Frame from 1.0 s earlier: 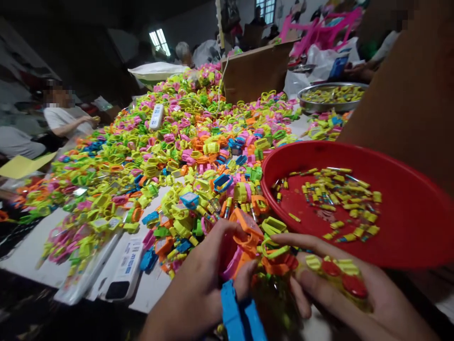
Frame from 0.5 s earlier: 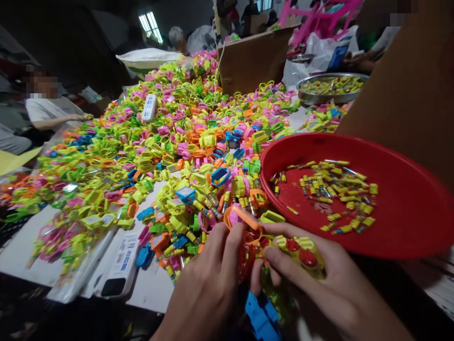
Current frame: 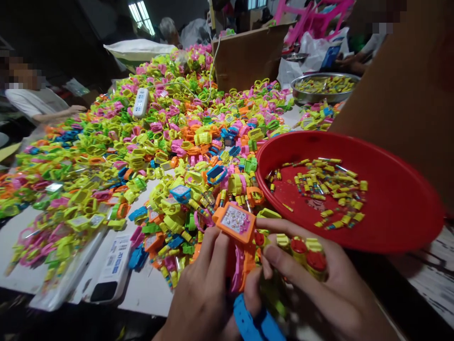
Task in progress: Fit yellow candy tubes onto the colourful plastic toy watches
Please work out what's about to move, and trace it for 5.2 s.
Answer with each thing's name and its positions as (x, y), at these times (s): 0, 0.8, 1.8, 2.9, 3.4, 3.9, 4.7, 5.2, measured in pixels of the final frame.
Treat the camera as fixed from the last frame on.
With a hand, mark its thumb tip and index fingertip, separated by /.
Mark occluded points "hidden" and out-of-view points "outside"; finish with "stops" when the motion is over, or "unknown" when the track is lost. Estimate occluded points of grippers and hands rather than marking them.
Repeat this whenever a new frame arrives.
bunch of yellow candy tubes: (301, 252) (287, 268) (276, 258) hidden hidden (319, 267) hidden hidden
bunch of toy watches: (245, 289) (235, 299) (233, 279) (221, 268) (237, 283) (228, 310) (227, 316) (242, 331)
orange toy watch: (235, 224) (227, 222) (228, 225) (245, 172) stops
blue toy watch: hidden hidden hidden (226, 318) (256, 301) (258, 253) hidden hidden
pink toy watch: (237, 268) (230, 276) (232, 274) (215, 254) (230, 281) (232, 281) (235, 281) hidden
left hand: (243, 269)/(237, 228) (237, 282)/(232, 227) (231, 282)/(226, 229) (230, 243)/(234, 230) (260, 297)/(259, 259) (221, 312)/(253, 283) (215, 308)/(246, 277) unknown
right hand: (265, 236)/(257, 223) (258, 258)/(248, 225) (253, 249)/(240, 229) unknown

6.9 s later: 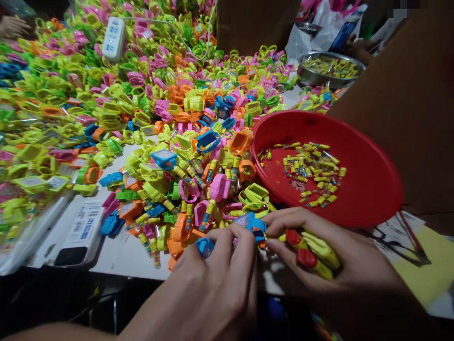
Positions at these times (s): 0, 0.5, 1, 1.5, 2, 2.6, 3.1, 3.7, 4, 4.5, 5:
bunch of yellow candy tubes: (312, 252) (309, 196) (283, 207) (272, 225) (292, 238) (286, 229) (282, 225) (264, 204) (251, 181) (265, 133) (261, 217)
bunch of toy watches: (206, 250) (220, 269) (208, 257) (195, 245) (208, 241) (200, 229) (200, 227) (198, 228) (196, 235) (185, 258) (188, 228)
blue toy watch: (250, 227) (248, 208) (208, 145) stops
orange toy watch: hidden hidden hidden (215, 237) (231, 239) (237, 227) (241, 228) (229, 216) (223, 197) (230, 134) (241, 143)
pink toy watch: hidden hidden hidden (196, 242) (208, 238) (219, 231) (222, 231) (204, 221) (202, 232) (189, 211) (198, 224)
left hand: (230, 276)/(240, 247) (212, 258)/(228, 236) unknown
right hand: (270, 235)/(268, 235) (270, 194)/(281, 200) (249, 195)/(254, 188) (224, 223)/(227, 222) (239, 234)/(230, 233) (242, 222)/(239, 232) (243, 217)/(243, 240) (225, 199)/(226, 219) (252, 189)/(253, 197) (244, 133)/(236, 129) (229, 208)/(216, 205)

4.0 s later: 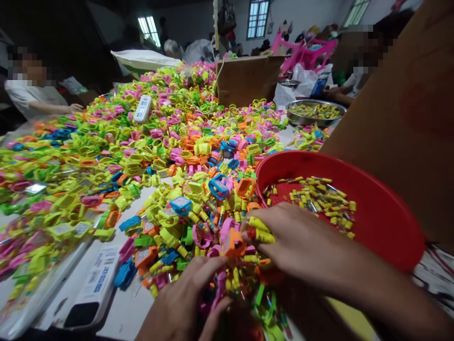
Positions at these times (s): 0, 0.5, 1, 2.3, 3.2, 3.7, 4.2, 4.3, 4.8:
bunch of yellow candy tubes: (260, 230) (266, 186) (274, 270) (260, 202) (256, 282) outside (270, 295) (265, 288) (282, 282)
bunch of toy watches: (214, 292) (205, 321) (207, 285) (171, 305) (179, 278) (164, 269) (184, 295) (192, 289) (182, 298)
orange toy watch: (235, 243) (237, 182) (247, 189) stops
pink toy watch: (218, 287) (205, 261) (214, 277) (220, 191) (232, 185) stops
orange toy watch: hidden hidden hidden outside (173, 312) (177, 302) (244, 283) (240, 284) (204, 283)
left hand: (219, 295)/(225, 258) (207, 268)/(202, 243) (215, 283)/(223, 248) (172, 248)/(178, 234) (163, 249)/(185, 245) (142, 238)/(162, 243) (189, 254)/(197, 276) (215, 273)/(222, 260) (199, 291)/(203, 258)
right hand: (262, 239)/(264, 248) (248, 188)/(241, 182) (243, 263)/(230, 254) (233, 202)/(228, 202) (222, 273)/(214, 263) (203, 338)/(190, 295) (222, 274)/(223, 264) (218, 285)/(216, 273) (236, 268)/(220, 268)

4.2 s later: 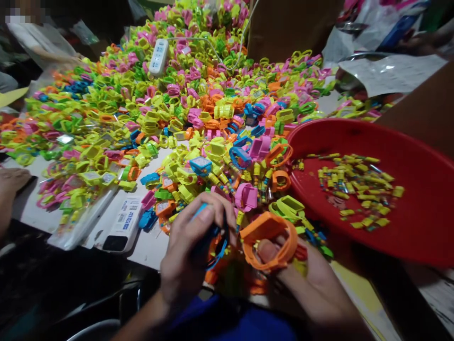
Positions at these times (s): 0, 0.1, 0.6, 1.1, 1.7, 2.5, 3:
bunch of yellow candy tubes: (299, 257) (294, 249) (324, 247) (326, 263) (302, 222) (267, 229) (241, 236)
bunch of toy watches: (211, 240) (219, 237) (210, 242) (212, 266) (207, 251) (198, 237) (203, 234)
orange toy watch: (268, 242) (264, 241) (231, 233) (241, 258) (242, 220) hidden hidden
left hand: (217, 203)/(224, 226) (247, 226)/(252, 215) (227, 240)/(231, 210) (230, 281)/(238, 237) (196, 218)/(218, 209) (208, 209)/(207, 201) (194, 205)/(212, 213)
right hand: (248, 229)/(243, 223) (243, 239)/(236, 229) (270, 225)/(244, 224) (284, 252)/(249, 255) (263, 209)/(247, 214) (234, 229)/(234, 226) (229, 226)/(223, 232)

